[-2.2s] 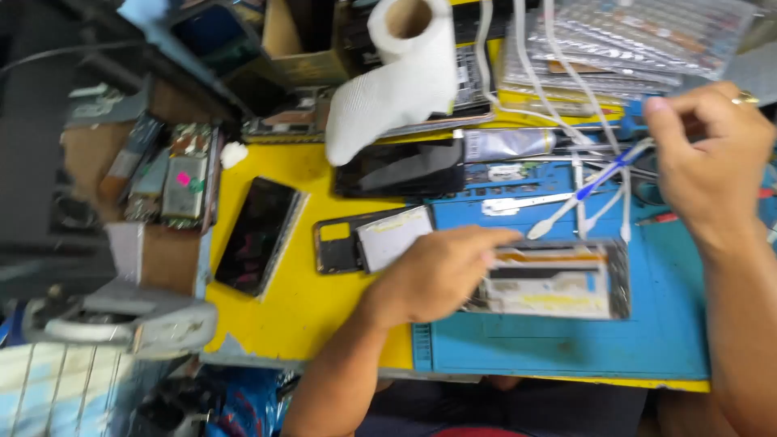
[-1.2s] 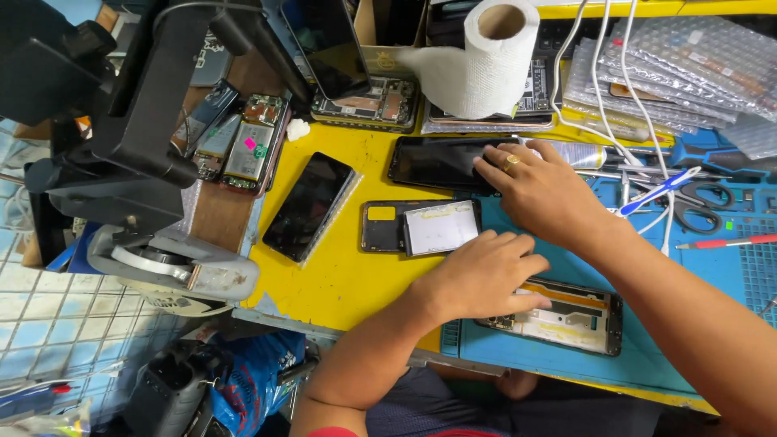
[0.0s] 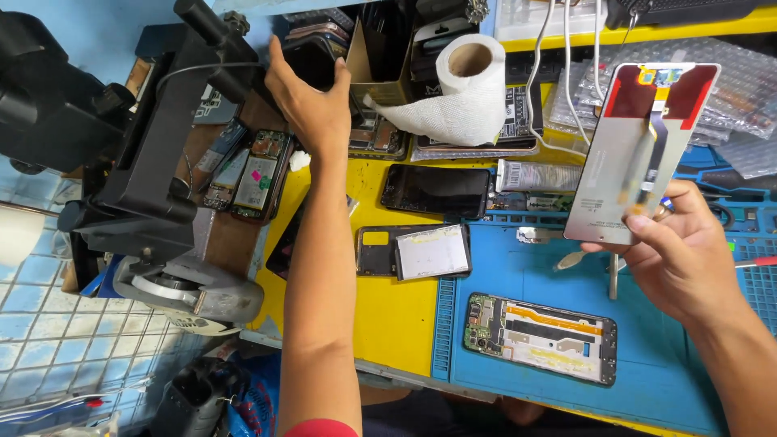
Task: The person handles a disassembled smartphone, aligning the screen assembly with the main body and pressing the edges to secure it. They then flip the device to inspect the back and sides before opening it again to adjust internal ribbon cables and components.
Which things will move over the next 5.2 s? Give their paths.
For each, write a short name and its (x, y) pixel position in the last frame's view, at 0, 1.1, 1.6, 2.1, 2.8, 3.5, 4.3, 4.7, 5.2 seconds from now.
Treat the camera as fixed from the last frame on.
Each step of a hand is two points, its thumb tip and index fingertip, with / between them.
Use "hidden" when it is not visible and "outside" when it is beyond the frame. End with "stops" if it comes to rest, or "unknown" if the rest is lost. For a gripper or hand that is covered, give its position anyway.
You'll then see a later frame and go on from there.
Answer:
phone body with exposed circuitry: (540, 339) (540, 339) (540, 339) (540, 339) (540, 339) (540, 339) (546, 338) (562, 317) (543, 270)
screen assembly with ribbon cable: (640, 154) (659, 180) (678, 173) (674, 187) (686, 209) (649, 239) (729, 205) (766, 197) (732, 196)
left hand: (337, 63)/(273, 38) (498, 435)/(497, 432) outside/(383, 417) outside/(427, 420) (333, 433)/(332, 414) (299, 427)/(298, 415) (564, 391)/(600, 318) (586, 339)/(619, 257) (537, 253)/(559, 196)
right hand: (635, 220)/(646, 192) (679, 236)/(658, 156) (746, 175)/(635, 156) (731, 189)/(628, 171) (740, 195)/(629, 181) (689, 216)/(595, 210) (776, 229)/(650, 200) outside/(688, 177) outside/(659, 182)

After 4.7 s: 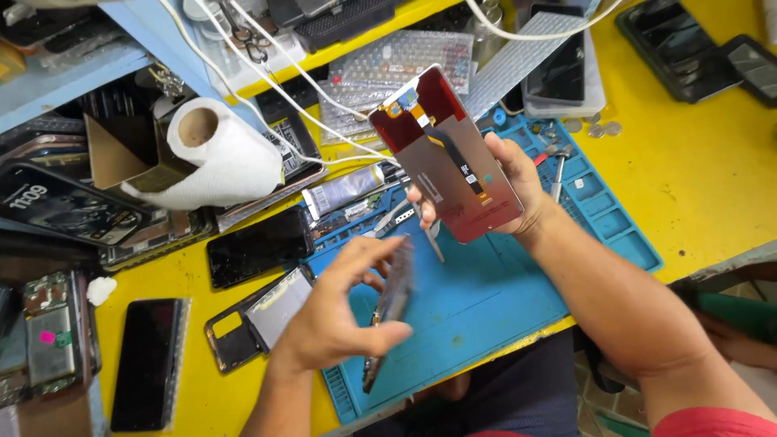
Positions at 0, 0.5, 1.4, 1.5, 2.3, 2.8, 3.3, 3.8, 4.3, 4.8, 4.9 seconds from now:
phone body with exposed circuitry: (388, 313) (357, 281) (404, 266) (401, 266) (401, 266) (384, 268) (373, 268) (350, 265) (343, 272) stops
screen assembly with ribbon cable: (446, 155) (437, 163) (391, 216) (390, 218) (390, 223) (392, 231) (378, 248) (371, 259) (369, 266) (388, 261) (387, 248)
left hand: (404, 326)/(404, 238) (321, 282)/(342, 209) (407, 304)/(381, 219) (406, 302)/(380, 219) (406, 304)/(381, 219) (389, 311)/(362, 222) (384, 313)/(355, 222) (373, 311)/(335, 221) (366, 320)/(331, 226) (362, 322)/(317, 228) (359, 322)/(313, 228)
right hand: (489, 140)/(414, 153) (471, 135)/(403, 164) (415, 280)/(395, 195) (414, 283)/(393, 198) (413, 291)/(393, 206) (414, 291)/(394, 210) (408, 298)/(384, 224) (408, 308)/(377, 245) (408, 311)/(372, 251) (420, 302)/(382, 236) (419, 300)/(380, 232)

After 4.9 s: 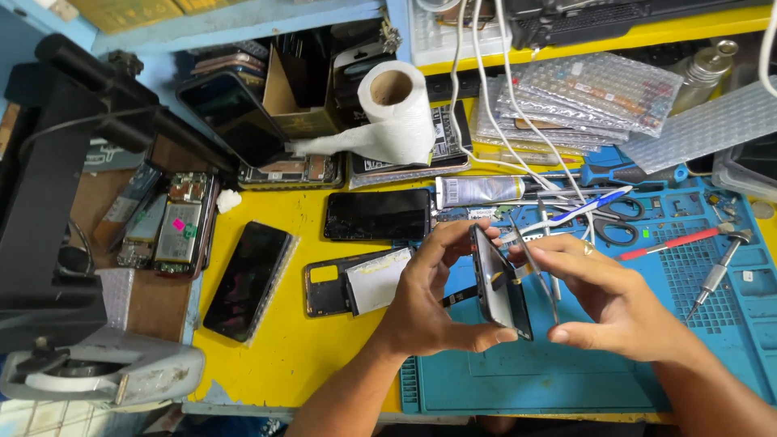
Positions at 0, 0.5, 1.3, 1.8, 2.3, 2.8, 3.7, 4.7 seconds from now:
phone body with exposed circuitry: (498, 284) (480, 284) (504, 285) (504, 292) (506, 296) (508, 299) (505, 301) (490, 296)
screen assembly with ribbon cable: (534, 272) (549, 266) (525, 279) (517, 293) (517, 297) (518, 300) (517, 301) (535, 274)
left hand: (504, 338)/(481, 227) (489, 340)/(462, 223) (515, 337)/(506, 235) (520, 347)/(509, 241) (520, 350)/(508, 243) (521, 352)/(514, 245) (522, 355)/(510, 246) (495, 356)/(480, 241)
right hand: (552, 337)/(534, 253) (566, 324)/(526, 256) (543, 337)/(541, 263) (535, 340)/(529, 279) (535, 341)/(530, 281) (536, 340)/(530, 286) (536, 342)/(530, 285) (548, 343)/(539, 275)

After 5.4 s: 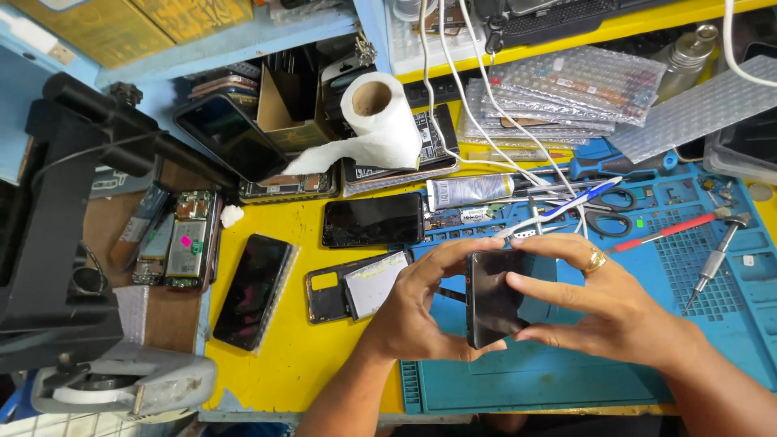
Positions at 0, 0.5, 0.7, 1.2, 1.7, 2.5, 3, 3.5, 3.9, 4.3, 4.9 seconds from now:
phone body with exposed circuitry: (489, 297) (507, 289) (512, 275) (518, 258) (520, 256) (481, 247) (474, 246) (477, 248) (488, 243) (532, 271) (519, 281)
screen assembly with ribbon cable: (499, 297) (511, 290) (514, 276) (518, 262) (520, 260) (481, 245) (474, 245) (477, 247) (488, 242) (531, 275) (519, 284)
left hand: (499, 349)/(491, 246) (495, 335)/(487, 245) (497, 327)/(482, 241) (484, 284)/(482, 248) (483, 282)/(484, 250) (417, 259)/(416, 231) (406, 265)/(401, 236) (410, 259)/(407, 231) (428, 263)/(420, 234) (491, 292)/(480, 269) (510, 282)/(508, 271)
right hand: (524, 337)/(512, 284) (527, 319)/(516, 282) (527, 300)/(518, 270) (543, 279)/(506, 267) (551, 277)/(507, 266) (566, 268)/(546, 230) (569, 261)/(538, 243) (571, 270)/(551, 241) (580, 253)/(559, 235) (570, 270)/(556, 253) (533, 302)/(519, 272)

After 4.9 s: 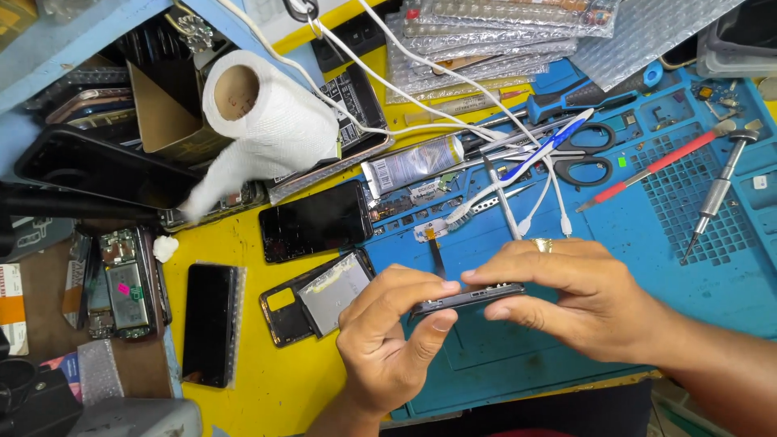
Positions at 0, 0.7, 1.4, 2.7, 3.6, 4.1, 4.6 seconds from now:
phone body with exposed circuitry: (467, 299) (471, 287) (436, 259) (461, 286) (419, 255) (448, 276) (475, 288)
screen assembly with ribbon cable: (467, 303) (471, 293) (436, 259) (461, 286) (419, 255) (448, 276) (475, 295)
left hand: (450, 313)/(451, 291) (454, 299)/(452, 263) (417, 255)/(420, 203) (404, 242)/(461, 229) (402, 240)/(407, 207) (428, 274)/(441, 227) (448, 314)/(452, 279)
right hand: (491, 317)/(469, 281) (494, 290)/(478, 271) (472, 343)/(439, 295) (497, 204)/(467, 119) outside/(422, 405) (494, 214)/(486, 141) (495, 291)/(483, 263)

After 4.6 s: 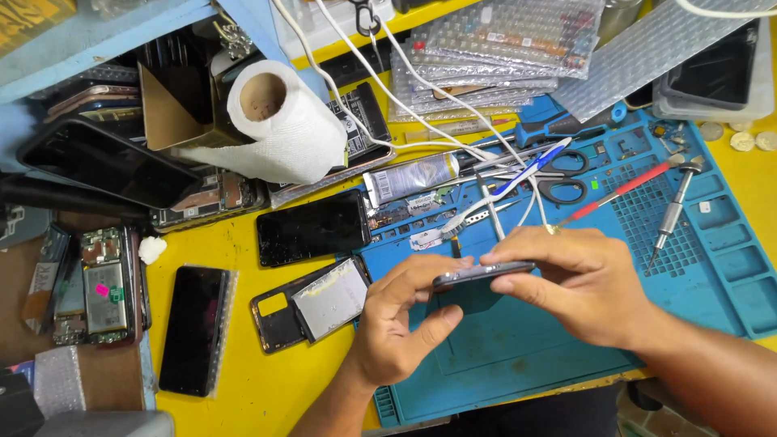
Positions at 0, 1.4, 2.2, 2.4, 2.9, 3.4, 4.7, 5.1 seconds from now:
phone body with exposed circuitry: (480, 285) (465, 333) (499, 401) (511, 397) (514, 382) (474, 366) (448, 382) (447, 379)
screen assembly with ribbon cable: (480, 291) (465, 339) (499, 408) (511, 403) (514, 388) (474, 372) hidden hidden
left hand: (454, 309)/(458, 276) (459, 311)/(451, 293) (509, 386)/(504, 375) (517, 389)/(516, 376) (517, 377)/(510, 358) (430, 387)/(422, 365) (426, 391)/(428, 397) (422, 393)/(428, 390)
right hand: (497, 288)/(487, 262) (485, 306)/(465, 271) (545, 392)/(520, 366) (548, 394)/(512, 376) (540, 387)/(545, 356) (529, 374)/(538, 352) (471, 404)/(456, 392) (471, 401)/(452, 390)

